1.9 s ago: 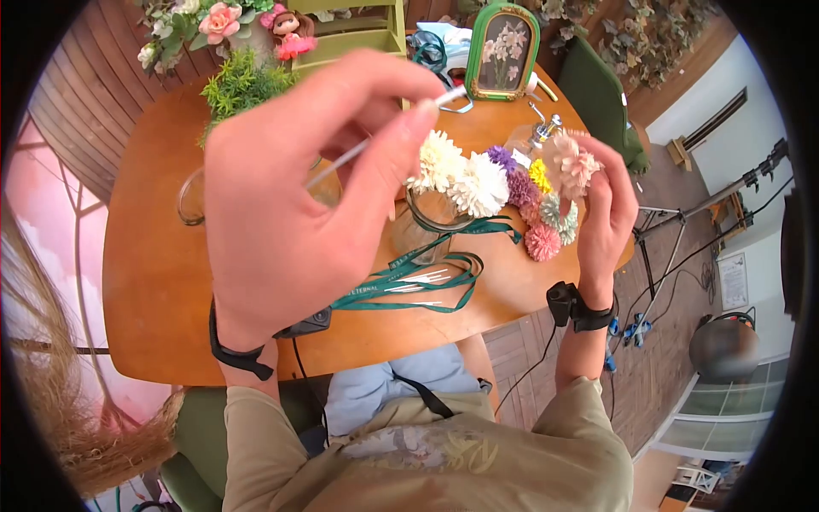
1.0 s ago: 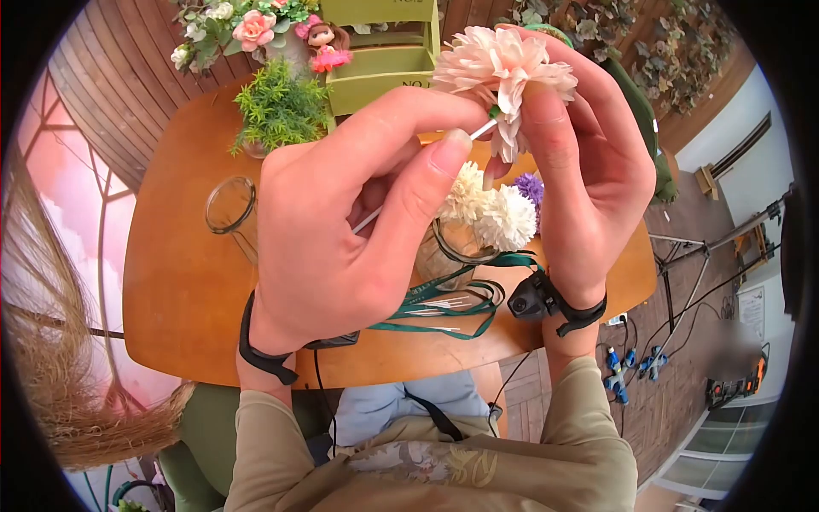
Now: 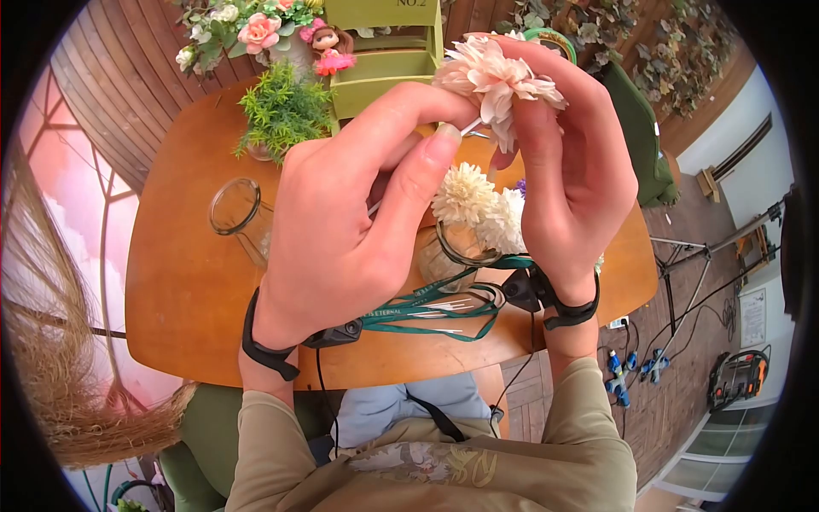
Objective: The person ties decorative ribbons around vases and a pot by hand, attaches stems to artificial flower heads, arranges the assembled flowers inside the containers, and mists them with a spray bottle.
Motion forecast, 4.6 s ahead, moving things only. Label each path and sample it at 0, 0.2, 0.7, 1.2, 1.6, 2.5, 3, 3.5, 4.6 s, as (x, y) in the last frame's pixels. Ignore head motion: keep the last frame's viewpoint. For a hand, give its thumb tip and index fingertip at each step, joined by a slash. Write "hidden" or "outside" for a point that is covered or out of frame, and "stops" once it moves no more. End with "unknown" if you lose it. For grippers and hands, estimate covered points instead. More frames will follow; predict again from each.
pale pink flower head: (496, 81) (494, 82) (471, 108) (507, 209) (483, 147) stops
white flower stem: (468, 128) (464, 129) (371, 211) hidden hidden hidden hidden hidden hidden
glass vase with green bow: (449, 256) (449, 256) (449, 256) (449, 256) (449, 256) (491, 222) (475, 192) stops
orange terracotta pot: hidden hidden hidden (408, 204) (408, 204) (436, 201) (431, 243) (432, 245) (417, 229)
green printed ribbon: hidden hidden hidden hidden hidden hidden hidden (457, 288) (414, 156)
left hand: (451, 137)/(458, 116) (447, 137)/(452, 115) (444, 143)/(444, 87) (397, 111)/(395, 94) (440, 126)/(435, 100) (436, 199)/(451, 169) (420, 246)/(437, 215) (417, 255)/(443, 213) (402, 174)/(402, 182)
right hand: (529, 97)/(508, 47) (530, 99)/(506, 48) (487, 134)/(491, 70) (508, 226)/(500, 190) (483, 276)/(491, 232) (487, 222)/(509, 210) (468, 192)/(500, 187) (504, 283)/(514, 276) (468, 173)/(469, 164)

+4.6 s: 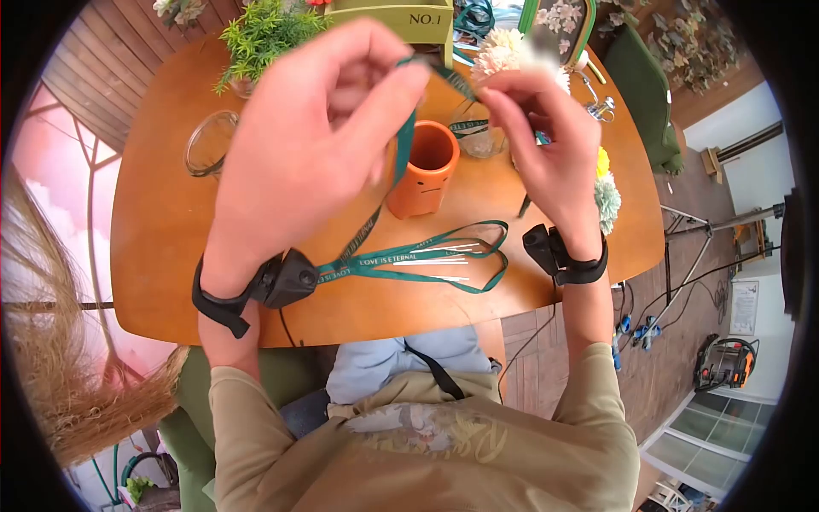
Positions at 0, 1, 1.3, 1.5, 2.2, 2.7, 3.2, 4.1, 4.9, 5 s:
green printed ribbon: (429, 67) (465, 169) (419, 207) (420, 212) (432, 234) (431, 222) (422, 219) (429, 195) (420, 187) (420, 190)
left hand: (417, 79)/(416, 91) (394, 188)/(395, 200) (424, 216)/(427, 216) (426, 226)/(427, 223) (414, 215)/(414, 221) (410, 201)/(424, 217) (407, 218)/(422, 216) (370, 223)/(360, 227) (364, 197)/(355, 198) (361, 200)/(352, 201)
right hand: (491, 96)/(493, 86) (470, 178)/(475, 194) (461, 203)/(453, 211) (457, 187)/(450, 205) (457, 197)/(444, 222) (452, 251)/(439, 238) (445, 217)/(444, 207) (467, 192)/(467, 181) (474, 181)/(474, 174) (474, 182)/(472, 172)

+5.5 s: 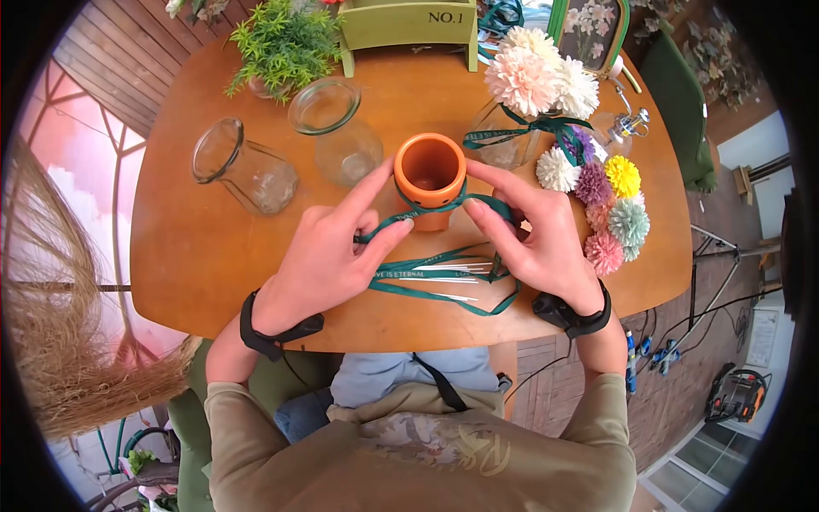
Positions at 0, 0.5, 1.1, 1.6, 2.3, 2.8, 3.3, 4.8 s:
green printed ribbon: (429, 210) (426, 208) (425, 214) (425, 228) (427, 235) (422, 224) (421, 224) (427, 217)
left hand: (398, 226)/(392, 161) (371, 208)/(368, 203) (391, 236)/(397, 246) (408, 255)/(430, 252) (406, 232)/(407, 240) (401, 231)/(406, 240) (408, 242)/(410, 244) (374, 216)/(376, 221)
right hand: (476, 210)/(467, 163) (479, 206)/(480, 186) (469, 233)/(475, 224) (447, 248)/(445, 245) (442, 261)/(447, 237) (435, 256)/(439, 244) (437, 249)/(435, 237) (480, 232)/(481, 199)

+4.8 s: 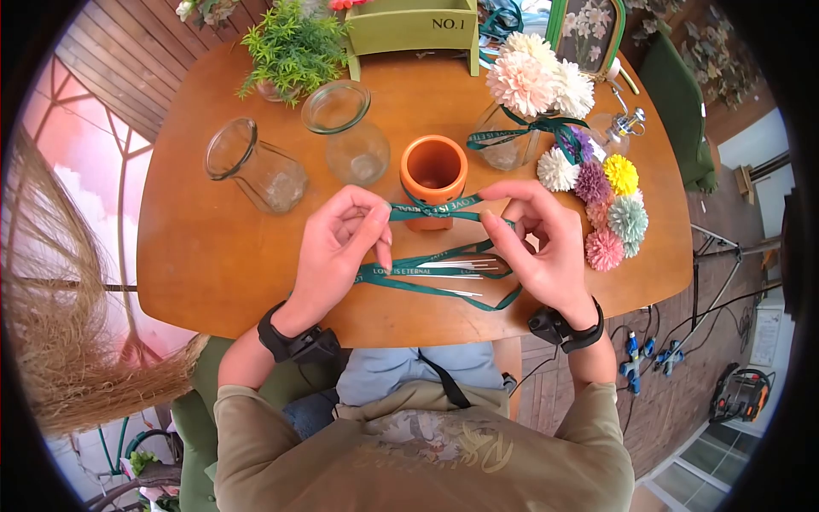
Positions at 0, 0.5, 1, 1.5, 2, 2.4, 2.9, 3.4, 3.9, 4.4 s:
left hand: (384, 210)/(385, 215) (383, 204)/(384, 196) (380, 209)/(381, 200) (388, 216)/(380, 177) (395, 221)/(387, 179) (387, 210)/(370, 196) (388, 214)/(357, 218) (411, 248)/(419, 234) (436, 262)/(429, 252) (422, 271)/(413, 239)
right hand: (484, 225)/(485, 194) (491, 208)/(495, 173) (497, 204)/(494, 181) (476, 208)/(478, 198) (486, 207)/(486, 187) (500, 198)/(497, 171) (509, 190)/(503, 174) (471, 237)/(469, 232) (453, 237)/(446, 236) (440, 244)/(439, 241)

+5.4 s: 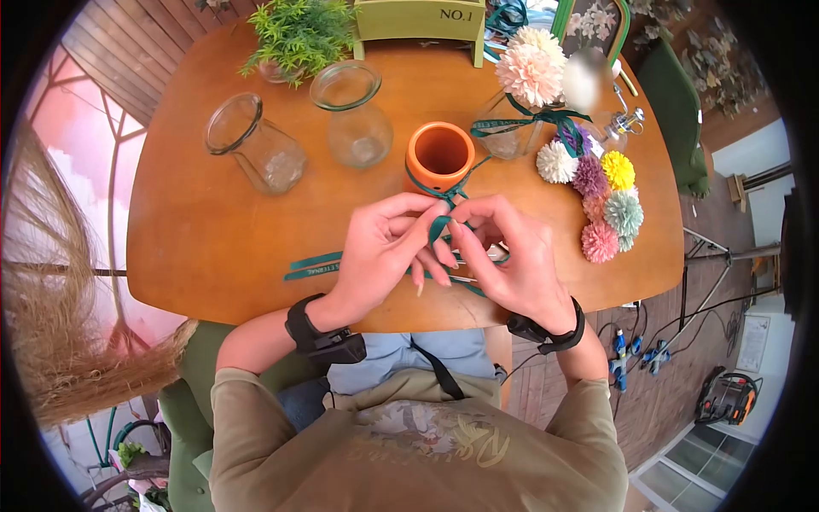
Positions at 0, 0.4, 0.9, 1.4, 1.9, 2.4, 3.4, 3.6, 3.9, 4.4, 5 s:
left hand: (436, 210)/(450, 211) (440, 206)/(451, 211) (444, 210)/(452, 210) (440, 222)/(444, 213) (436, 222)/(437, 207) (424, 220)/(422, 219) (418, 220)/(412, 218) (400, 218)/(397, 217) (402, 215)/(396, 209) (415, 216)/(402, 219) (416, 216)/(409, 211)
right hand: (458, 228)/(462, 213) (463, 215)/(471, 201) (463, 217)/(466, 201) (466, 222)/(463, 204) (462, 215)/(455, 206) (467, 209)/(476, 186) (463, 217)/(470, 198) (469, 211)/(479, 184) (482, 203)/(490, 178) (484, 199)/(490, 179) (462, 228)/(467, 218)

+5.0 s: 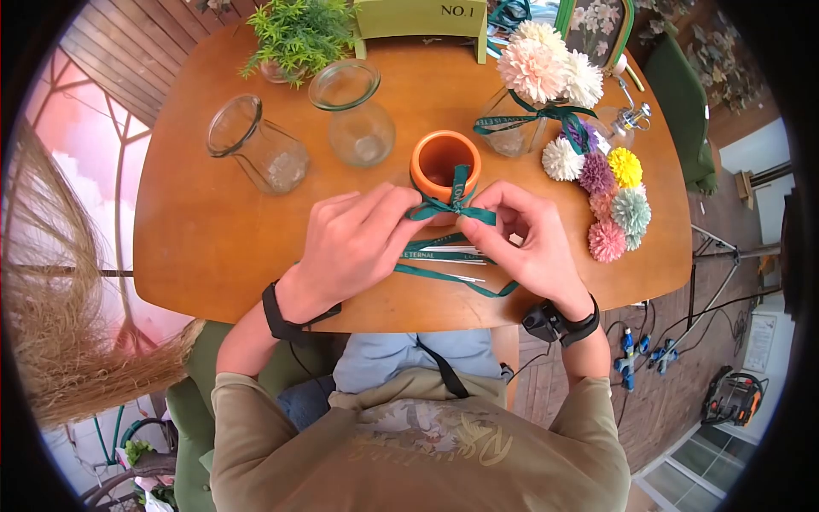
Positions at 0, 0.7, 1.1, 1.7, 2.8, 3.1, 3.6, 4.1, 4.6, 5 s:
orange terracotta pot: (445, 172) (445, 172) (445, 172) (445, 172) (445, 172) (445, 172) (445, 172) (447, 169) (439, 148) (439, 148)
green printed ribbon: (456, 209) (458, 210) (457, 209) (460, 211) (457, 211) (456, 208) (458, 205) (451, 168) stops
rose pink flower head: (607, 241) (607, 241) (607, 241) (607, 241) (607, 241) (607, 241) (607, 241) (605, 240) (604, 240) (577, 243)
left hand: (417, 216)/(409, 211) (408, 223)/(413, 219) (414, 225)/(415, 219) (414, 222)/(423, 213) (436, 229)/(424, 216) (420, 212)/(411, 181) (420, 210)/(388, 130) (442, 212)/(427, 136) (419, 221)/(400, 159) (434, 278)/(434, 271)
right hand: (465, 228)/(470, 218) (473, 226)/(480, 223) (473, 227)/(479, 221) (492, 228)/(492, 218) (490, 228)/(487, 178) (492, 201)/(496, 203) (502, 194)/(504, 201) (563, 184)/(562, 178) (596, 234)/(615, 220) (572, 240)/(581, 226)

